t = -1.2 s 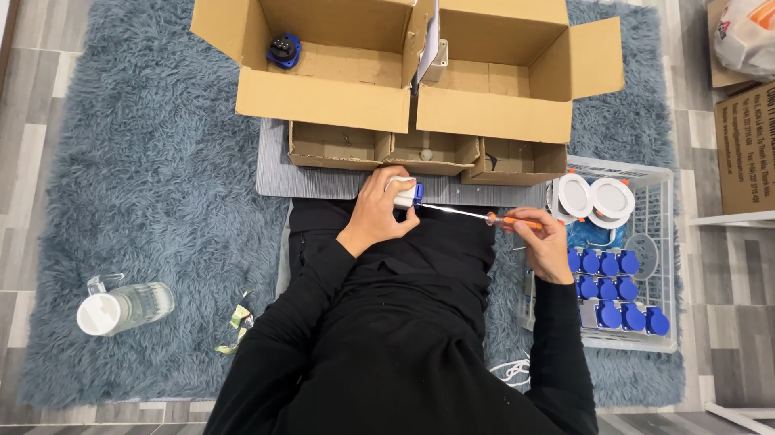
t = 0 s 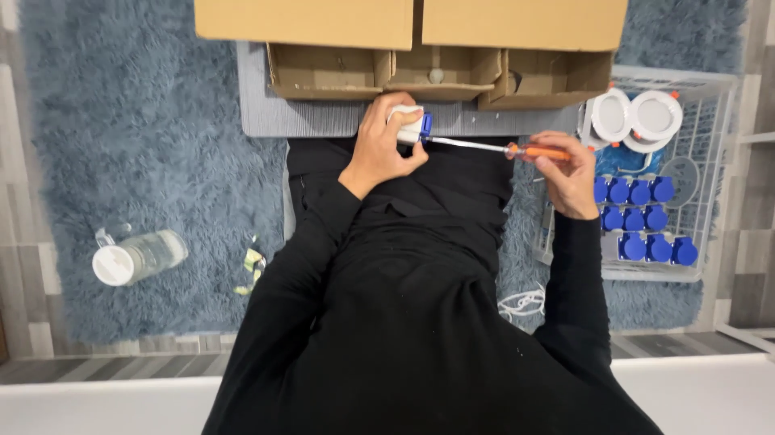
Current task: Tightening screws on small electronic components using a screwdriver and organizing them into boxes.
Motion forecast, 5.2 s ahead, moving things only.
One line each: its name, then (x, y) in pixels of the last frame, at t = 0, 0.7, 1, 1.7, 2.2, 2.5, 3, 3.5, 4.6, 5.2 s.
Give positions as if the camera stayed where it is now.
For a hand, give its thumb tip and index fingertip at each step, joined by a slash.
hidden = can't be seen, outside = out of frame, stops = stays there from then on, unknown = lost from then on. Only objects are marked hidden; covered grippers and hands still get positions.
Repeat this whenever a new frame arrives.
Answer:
orange-handled screwdriver: (504, 149) (500, 156) (504, 155) (505, 156) (505, 155) (509, 158) (512, 158) (519, 156) (513, 160) (505, 160)
white and blue socket box: (412, 124) (408, 129) (409, 129) (409, 130) (409, 129) (408, 130) (413, 133) (408, 137) stops
left hand: (421, 141)/(422, 114) (418, 144)/(419, 116) (419, 145)/(419, 118) (419, 144)/(420, 118) (419, 144)/(420, 117) (422, 143)/(421, 117) (434, 142)/(438, 135) (370, 80)/(364, 72) (411, 152)/(429, 137) (427, 152)/(419, 148)
right hand: (538, 155)/(542, 137) (540, 153)/(533, 143) (535, 167)/(536, 146) (549, 153)/(538, 144) (549, 152)/(534, 148) (547, 161)/(540, 154) (555, 163)/(547, 155) (564, 164)/(554, 154) (569, 162)/(559, 155) (559, 161)/(550, 154)

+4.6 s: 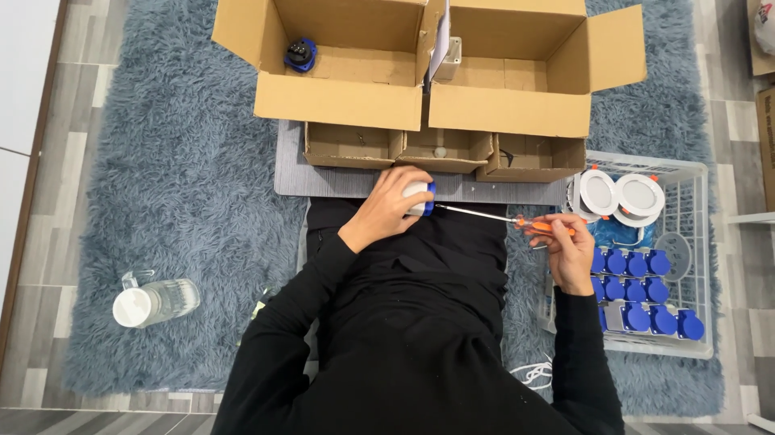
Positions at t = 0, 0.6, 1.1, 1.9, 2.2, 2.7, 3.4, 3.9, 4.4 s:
left hand: (420, 209)/(435, 196) (433, 208)/(426, 204) (432, 204)/(427, 202) stops
right hand: (560, 221)/(550, 215) (551, 220)/(542, 215) (547, 217)/(531, 212) (534, 217)/(523, 214) (524, 229)/(521, 218) (526, 228)/(527, 216) (526, 228)/(527, 214) (533, 226)/(533, 216) (531, 221)/(525, 214)

